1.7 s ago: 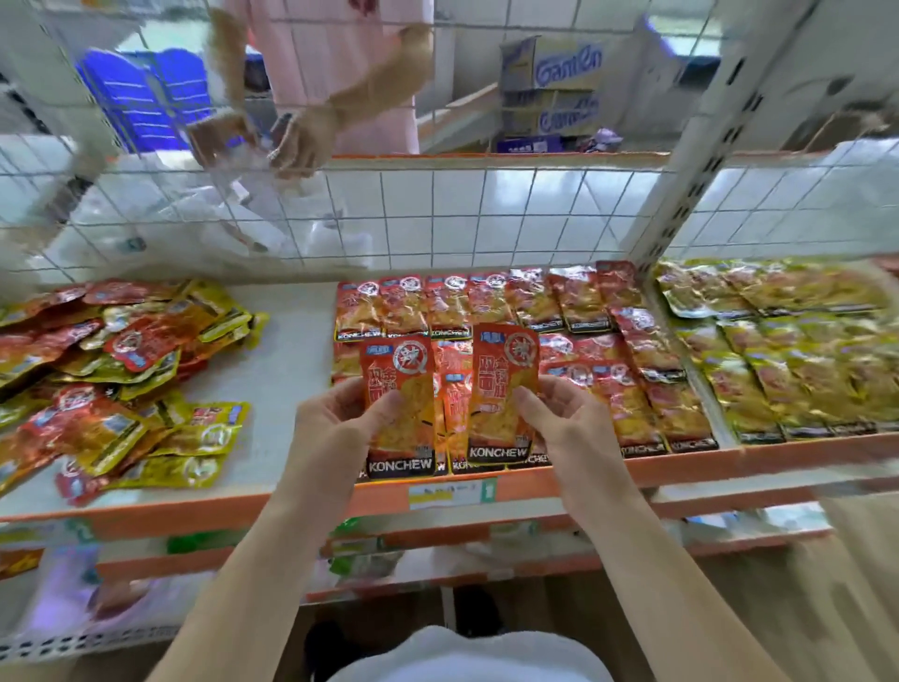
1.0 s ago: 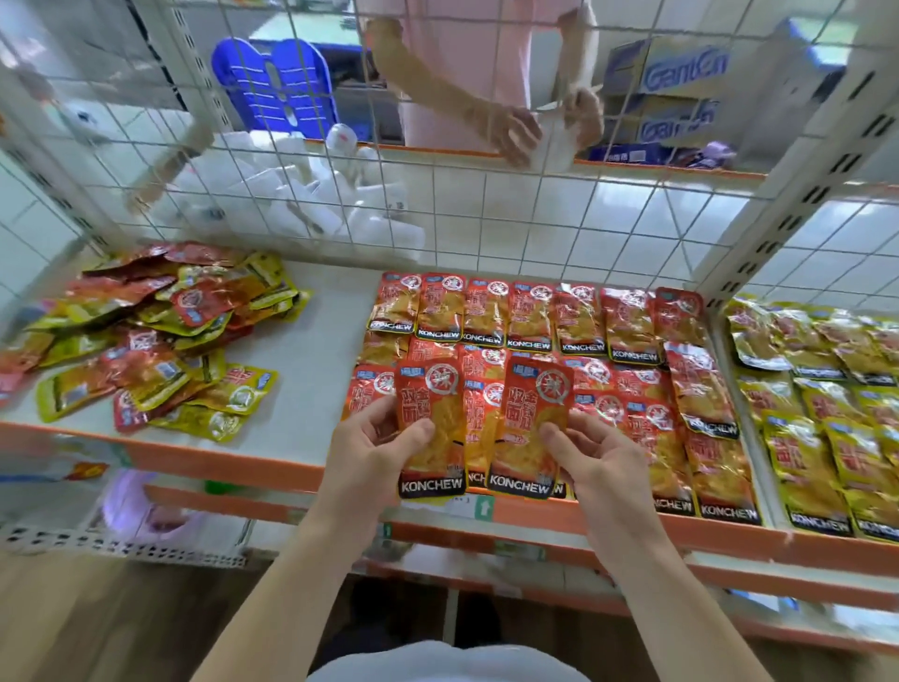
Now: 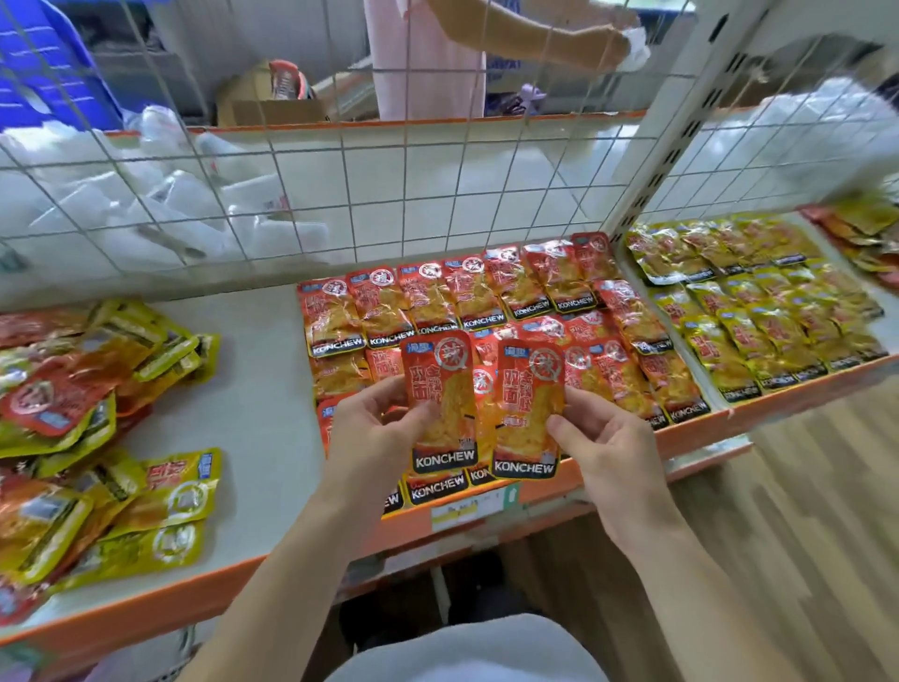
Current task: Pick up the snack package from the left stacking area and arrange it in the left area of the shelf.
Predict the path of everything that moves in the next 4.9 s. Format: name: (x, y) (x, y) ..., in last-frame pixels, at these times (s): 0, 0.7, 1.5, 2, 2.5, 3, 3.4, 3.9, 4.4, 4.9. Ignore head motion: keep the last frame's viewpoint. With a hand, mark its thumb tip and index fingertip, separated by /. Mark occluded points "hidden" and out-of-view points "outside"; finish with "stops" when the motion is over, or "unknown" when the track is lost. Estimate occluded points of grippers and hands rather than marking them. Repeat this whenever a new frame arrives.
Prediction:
red KONCHEW snack packet: (440, 401) (495, 322) (478, 293) stops
red KONCHEW snack packet: (527, 408) (566, 323) (523, 292) (517, 289) (513, 285) stops
left hand: (437, 399)/(437, 380) (500, 320)/(483, 288) (487, 299)/(463, 265) (497, 308)/(479, 273) (498, 305)/(481, 270) (516, 295)/(495, 258) (534, 301)/(517, 259) (589, 343)/(580, 313) (609, 358)/(599, 328) (525, 340)/(494, 308)
right hand: (548, 417)/(546, 386) (589, 321)/(585, 297) (544, 289)/(529, 264) (521, 299)/(507, 268) (519, 294)/(499, 258) (560, 279)/(547, 240) (559, 291)/(551, 249) (642, 318)/(632, 274) (637, 326)/(620, 289) (552, 331)/(530, 283)

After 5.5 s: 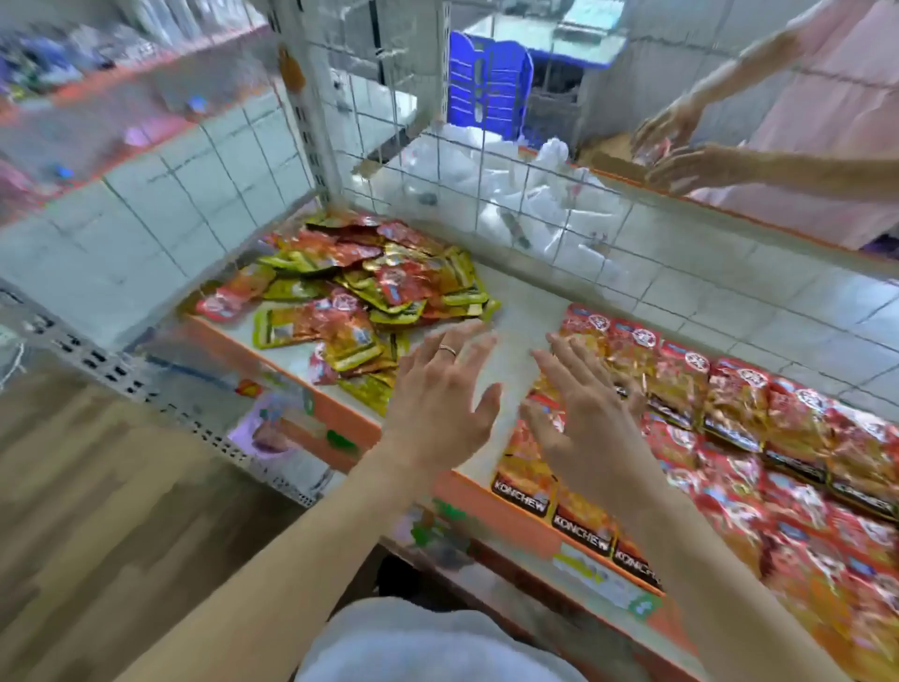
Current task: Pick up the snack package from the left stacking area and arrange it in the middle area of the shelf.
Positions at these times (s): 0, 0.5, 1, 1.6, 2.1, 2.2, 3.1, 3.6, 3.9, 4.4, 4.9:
red KONCHEW snack packet: (346, 332) (346, 332) (344, 328) (307, 296) (338, 296) (344, 303) (635, 512) outside outside (889, 573) (884, 564)
yellow KONCHEW snack packet: (386, 352) (386, 352) (386, 352) (413, 341) (489, 350) (484, 345) (786, 627) outside outside outside outside
left hand: (494, 384)/(486, 336) (356, 373)/(341, 326) (344, 363)/(339, 337) (264, 282)/(265, 291) (330, 329)/(328, 282) (342, 333)/(343, 291) (640, 536)/(631, 490) outside outside outside (898, 577)/(881, 534)
right hand: (520, 399)/(528, 340) (382, 390)/(404, 342) (409, 374)/(430, 342) (410, 343)/(427, 360) (506, 311)/(495, 315) (496, 324)/(480, 317) (796, 622)/(796, 572) outside outside outside outside

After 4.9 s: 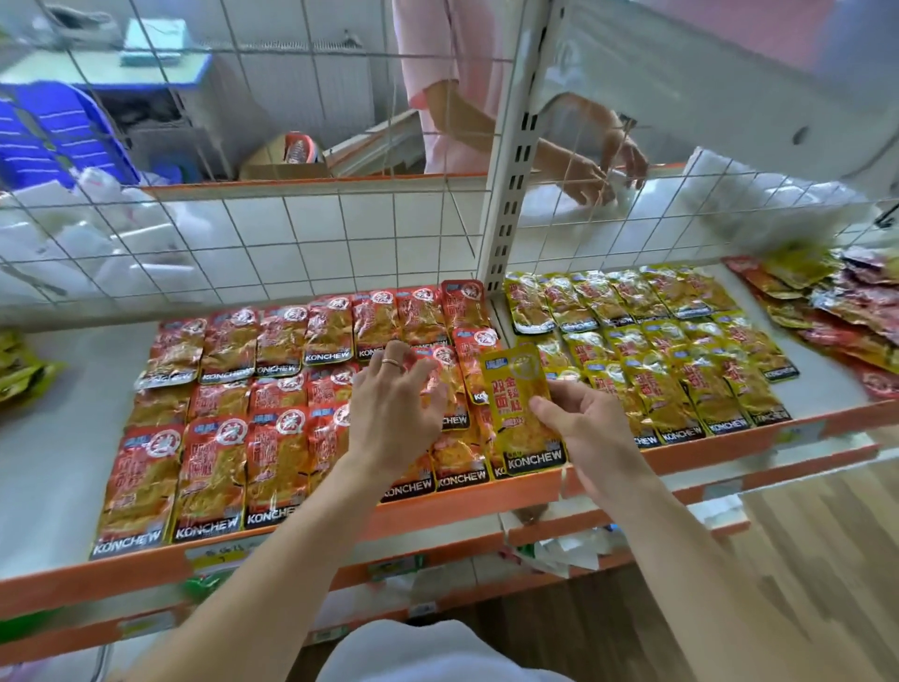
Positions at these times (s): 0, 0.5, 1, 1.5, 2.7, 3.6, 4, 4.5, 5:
yellow KONCHEW snack packet: (521, 409) (545, 415) (664, 404) (676, 367) (558, 302) stops
left hand: (444, 389)/(431, 367) (449, 393)/(442, 363) (609, 422)/(587, 386) (650, 389)/(608, 358) (587, 361)/(546, 331) (650, 411)/(626, 379) (651, 423)/(620, 385) (644, 427)/(617, 389) (664, 421)/(619, 380)
right hand: (532, 401)/(520, 394) (556, 405)/(547, 400) (693, 404)/(689, 389) (715, 370)/(706, 337) (583, 326)/(561, 297) (656, 395)/(636, 362) (657, 409)/(635, 373) (662, 410)/(633, 376) (713, 413)/(695, 366)

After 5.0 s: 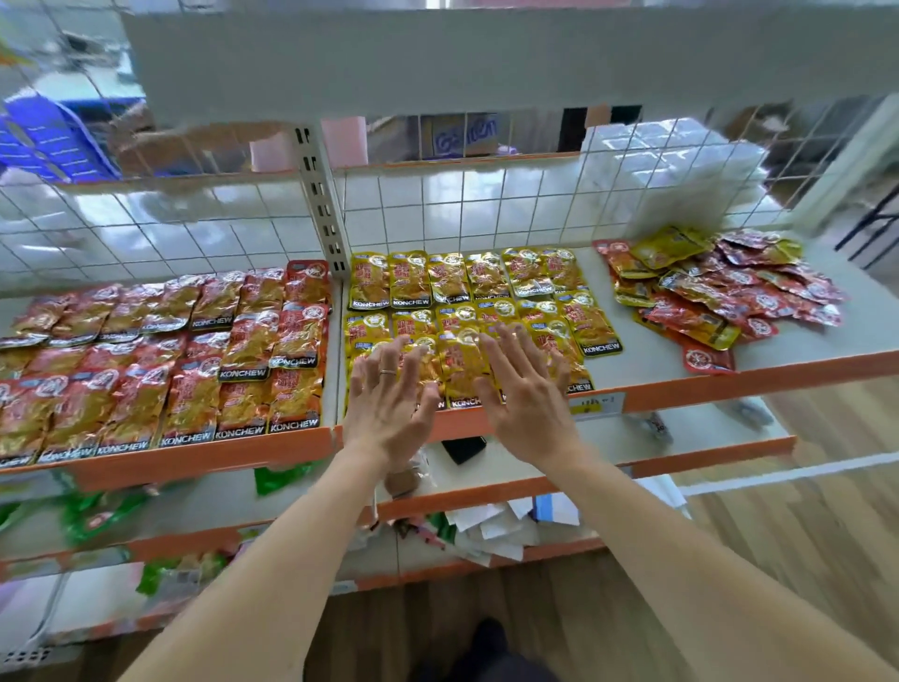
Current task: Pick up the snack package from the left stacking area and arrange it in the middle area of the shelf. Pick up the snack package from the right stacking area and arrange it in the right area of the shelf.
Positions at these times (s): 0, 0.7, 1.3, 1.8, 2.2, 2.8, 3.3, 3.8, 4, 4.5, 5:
red KONCHEW snack packet: hidden hidden (756, 301) (756, 301) (756, 301) (773, 307) (725, 253) (662, 274) (663, 275) (704, 286) (768, 333)
yellow KONCHEW snack packet: (670, 246) (670, 246) (670, 246) (670, 246) (670, 246) (670, 246) (670, 246) (682, 242) (723, 225) (758, 275) (814, 322)
left hand: (433, 384)/(420, 349) (653, 386)/(635, 343) (830, 364)/(793, 316) (788, 335)/(755, 299) (765, 312)/(742, 279) (787, 330)/(763, 305) (726, 245)/(733, 238) (661, 267)/(671, 260) (660, 268)/(671, 259) (698, 285)/(715, 275) (760, 326)/(773, 318)
right hand: (476, 377)/(481, 335) (718, 360)/(724, 316) outside (819, 337)/(823, 300) (800, 309)/(806, 275) (812, 320)/(803, 299) (742, 263)/(724, 236) (713, 257)/(693, 247) (767, 223)/(753, 218) (789, 284)/(774, 274) (847, 333)/(835, 316)

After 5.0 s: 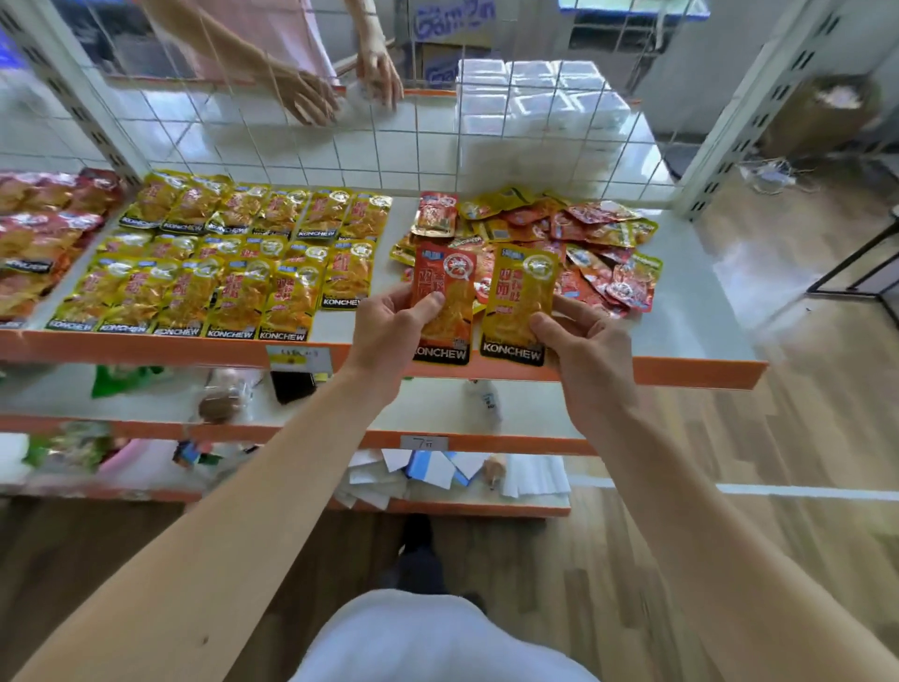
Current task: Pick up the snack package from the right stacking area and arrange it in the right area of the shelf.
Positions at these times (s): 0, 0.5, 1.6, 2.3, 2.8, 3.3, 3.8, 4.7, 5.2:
red KONCHEW snack packet: (442, 305) (360, 331) (21, 342) (4, 318) outside outside outside outside outside
yellow KONCHEW snack packet: (520, 304) (452, 324) (125, 327) (87, 296) (104, 273) (116, 261) (108, 261) (116, 260) (116, 260)
left hand: (439, 297)/(449, 289) (357, 324)/(365, 317) (4, 332)/(2, 317) outside outside outside outside outside outside
right hand: (529, 319)/(535, 299) (464, 338)/(469, 317) (121, 333)/(147, 308) (84, 298)/(108, 278) (90, 264)/(130, 238) (104, 258)/(132, 243) (78, 273)/(97, 250) outside/(10, 224) outside/(18, 217)

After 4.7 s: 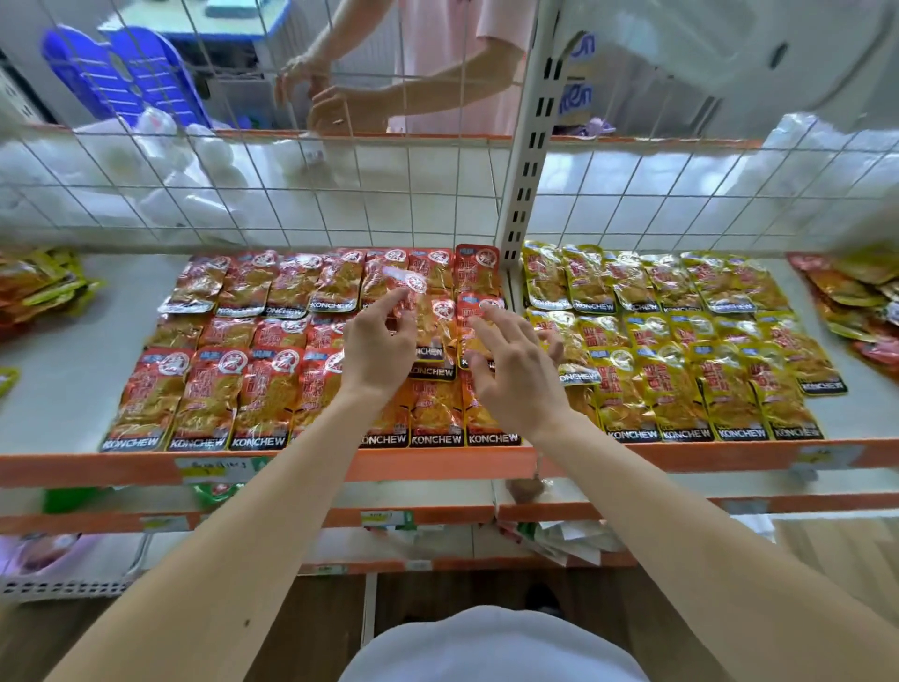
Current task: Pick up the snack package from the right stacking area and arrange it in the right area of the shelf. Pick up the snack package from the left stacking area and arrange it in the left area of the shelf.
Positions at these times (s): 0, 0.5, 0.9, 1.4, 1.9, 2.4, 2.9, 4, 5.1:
red KONCHEW snack packet: (412, 312) (383, 322) (384, 336) (383, 335) (383, 335) (383, 335) (383, 335) (383, 335) hidden
left hand: (411, 312)/(404, 283) (370, 320)/(375, 292) (390, 354)/(380, 324) (398, 357)/(394, 326) (418, 376)/(413, 335) (417, 373)/(415, 330) (408, 369)/(402, 323) (54, 451)/outside outside
right hand: (470, 351)/(471, 317) (462, 339)/(464, 306) (413, 361)/(420, 316) (419, 359)/(423, 317) (424, 375)/(425, 335) (449, 370)/(442, 328) (439, 356)/(438, 306) (142, 405)/(138, 332) outside

